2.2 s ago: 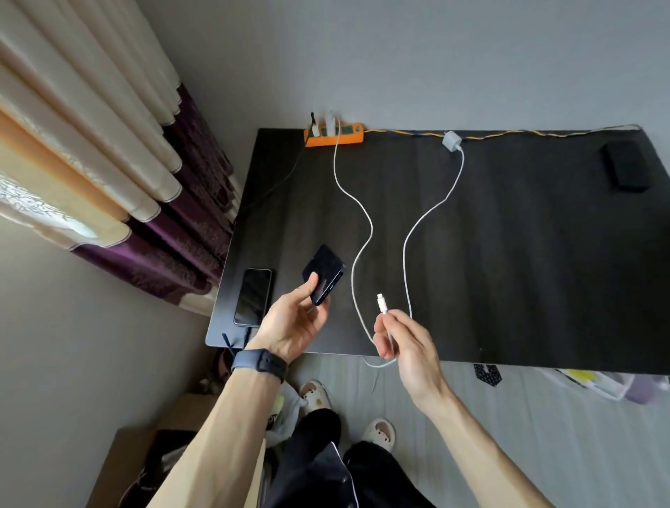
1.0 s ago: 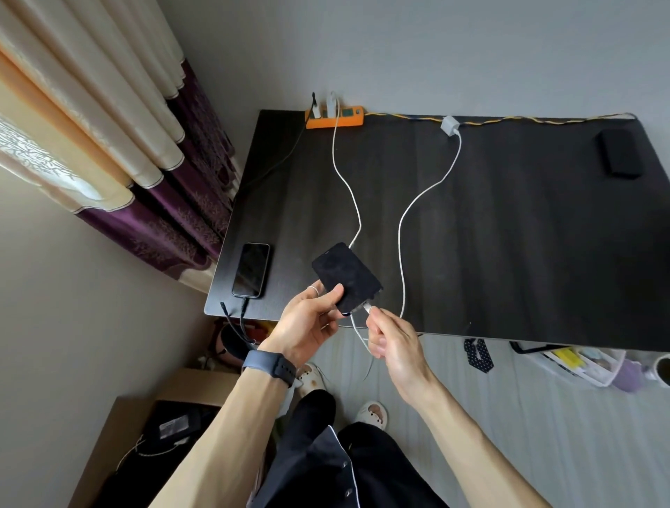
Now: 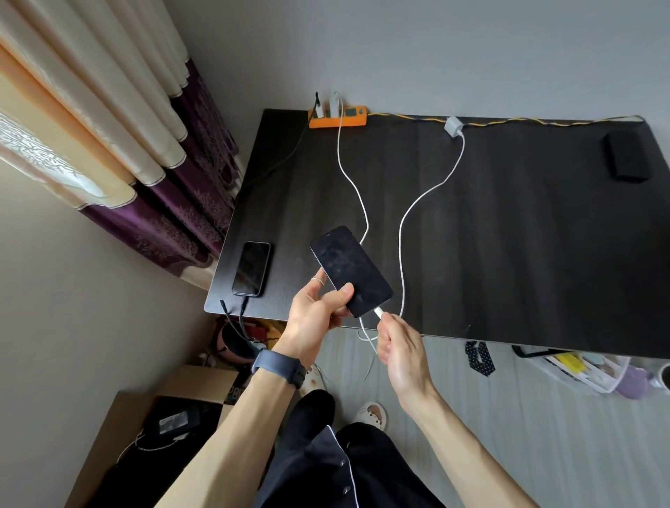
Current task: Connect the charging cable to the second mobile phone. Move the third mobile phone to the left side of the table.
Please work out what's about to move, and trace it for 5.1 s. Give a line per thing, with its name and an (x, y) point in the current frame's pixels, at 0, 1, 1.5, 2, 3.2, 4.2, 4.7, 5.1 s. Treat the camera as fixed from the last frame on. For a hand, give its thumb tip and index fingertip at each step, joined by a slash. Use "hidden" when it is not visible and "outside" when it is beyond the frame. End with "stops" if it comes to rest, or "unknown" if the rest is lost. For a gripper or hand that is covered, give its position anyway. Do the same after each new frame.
dark blue smartphone: (352, 270) (318, 304) (301, 288) (293, 276) stops
white charging cable: (366, 227) (353, 217) (337, 210) (333, 209) (340, 207) stops
left hand: (353, 288)/(347, 265) (312, 313)/(308, 288) (287, 294)/(289, 274) (259, 282)/(253, 255) (287, 302)/(297, 274) (570, 426)/(572, 396) outside outside
right hand: (385, 318)/(396, 339) (329, 325)/(326, 328) (312, 295)/(316, 296) (302, 281)/(306, 284) (312, 329)/(331, 303) outside outside outside

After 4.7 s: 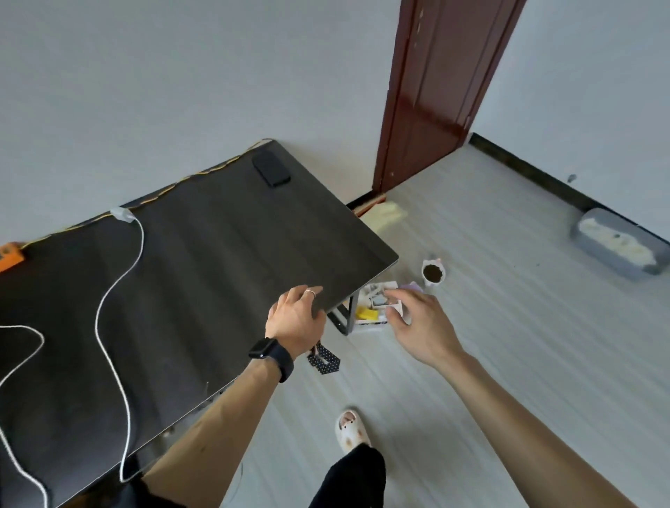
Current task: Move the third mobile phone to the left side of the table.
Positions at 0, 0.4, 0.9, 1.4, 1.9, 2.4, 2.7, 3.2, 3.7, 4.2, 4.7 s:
large black smartphone: (271, 168) (271, 168) (271, 168) (271, 168) (268, 162) (271, 166) (282, 181) (276, 262) (209, 385) (86, 424) (70, 423)
left hand: (319, 309)/(317, 285) (304, 253)/(297, 237) (294, 199)/(284, 190) (293, 169)/(272, 160) (289, 168)/(274, 164) (285, 163)/(275, 168) (278, 174)/(280, 183) (272, 267)/(259, 252) (184, 405)/(184, 396) (71, 447)/(65, 443) (48, 449)/(47, 445)
right hand: (390, 308)/(386, 294) (365, 230)/(360, 223) (332, 186)/(328, 181) (315, 205)/(313, 194) (315, 204)/(313, 195) (316, 204)/(311, 190) (302, 174)/(309, 193) (289, 234)/(283, 236) (209, 340)/(198, 344) (152, 361)/(161, 351) (157, 383)/(148, 349)

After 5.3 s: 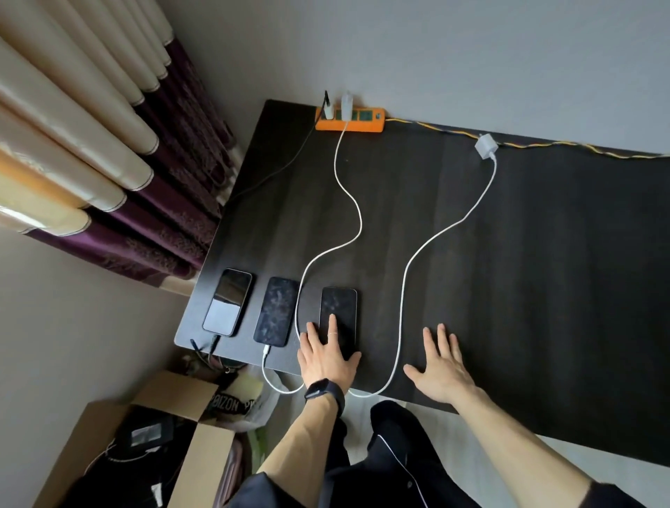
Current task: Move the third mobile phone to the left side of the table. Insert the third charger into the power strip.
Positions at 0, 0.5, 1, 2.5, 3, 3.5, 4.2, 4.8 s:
white charger plug: (486, 146) (486, 146) (486, 146) (486, 146) (442, 134) (378, 111) (365, 113) (361, 123)
white charging cable: (408, 264) (408, 264) (408, 264) (408, 264) (434, 227) (403, 188) (388, 190) (386, 199)
left hand: (358, 350)/(328, 313) (350, 354)/(328, 317) (341, 366)/(328, 324) (413, 216)/(408, 190) stops
right hand: (407, 364)/(427, 327) (410, 371)/(429, 332) (406, 370)/(427, 330) (476, 185)/(494, 171) (449, 128)/(452, 126) (383, 103)/(380, 100) (359, 98)/(365, 104) (359, 101)/(363, 110)

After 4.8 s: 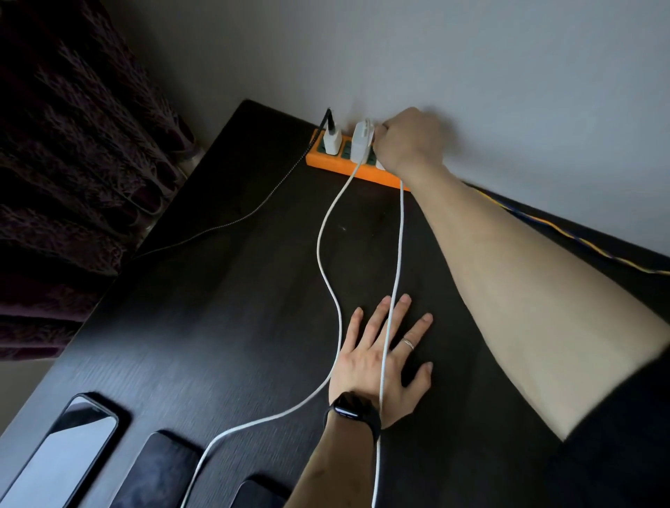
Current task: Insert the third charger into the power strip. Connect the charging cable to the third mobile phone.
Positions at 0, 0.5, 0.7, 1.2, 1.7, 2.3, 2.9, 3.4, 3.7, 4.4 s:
white charger plug: (381, 162) (389, 147) stops
white charging cable: (390, 319) (378, 342) (378, 342) (378, 342) (378, 342) outside outside outside outside outside
left hand: (427, 363)/(427, 310) (425, 360)/(425, 309) (417, 353)/(417, 304) (342, 448)/(362, 406) outside outside outside outside outside unknown
right hand: (384, 127)/(388, 142) (392, 193)/(409, 151) (419, 313)/(427, 280) outside outside outside outside outside unknown

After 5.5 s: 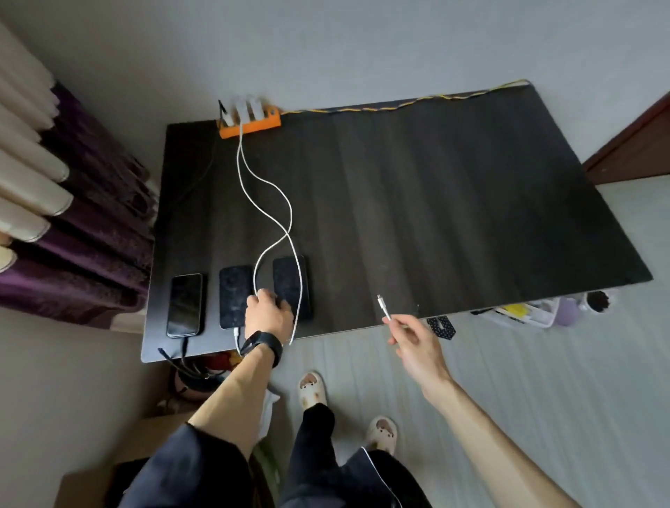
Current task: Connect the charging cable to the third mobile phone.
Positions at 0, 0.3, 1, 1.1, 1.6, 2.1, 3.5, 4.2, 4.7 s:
large black smartphone: (292, 285) (289, 276) (272, 278) (272, 276) (322, 268) (346, 268) (296, 319) (291, 285) (287, 289)
white charging cable: (300, 283) (305, 282) (311, 287) (316, 291) (292, 238) (307, 249) (303, 262) (327, 234) (331, 238)
left hand: (285, 302)/(275, 300) (301, 295)/(276, 284) (292, 255)/(280, 271) (286, 252)/(278, 265) (319, 276)/(316, 259) (347, 277)/(338, 259) (290, 328)/(277, 298) (284, 310)/(275, 275) (254, 323)/(243, 294)
right hand: (389, 321)/(382, 323) (383, 314)/(376, 317) (380, 300)/(371, 303) (379, 293)/(369, 295) (376, 299)/(371, 304) (388, 308)/(384, 316) (343, 339)/(344, 329) (354, 298)/(361, 285) (283, 320)/(293, 287)

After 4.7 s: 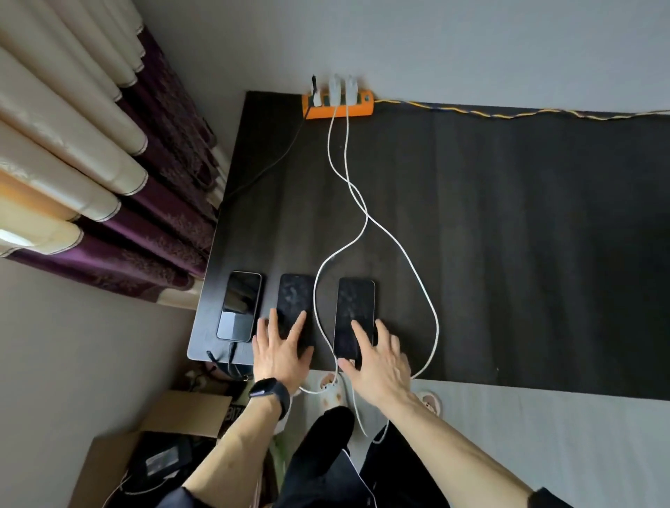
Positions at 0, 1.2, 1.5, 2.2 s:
white charging cable: (415, 272) (398, 269) stops
left hand: (307, 347)/(300, 311) (297, 344)/(295, 312) (300, 339)/(300, 305) (493, 362)/(481, 325)
right hand: (343, 357)/(357, 318) (386, 345)/(405, 322) (408, 360)/(419, 329) (565, 376)/(564, 346)

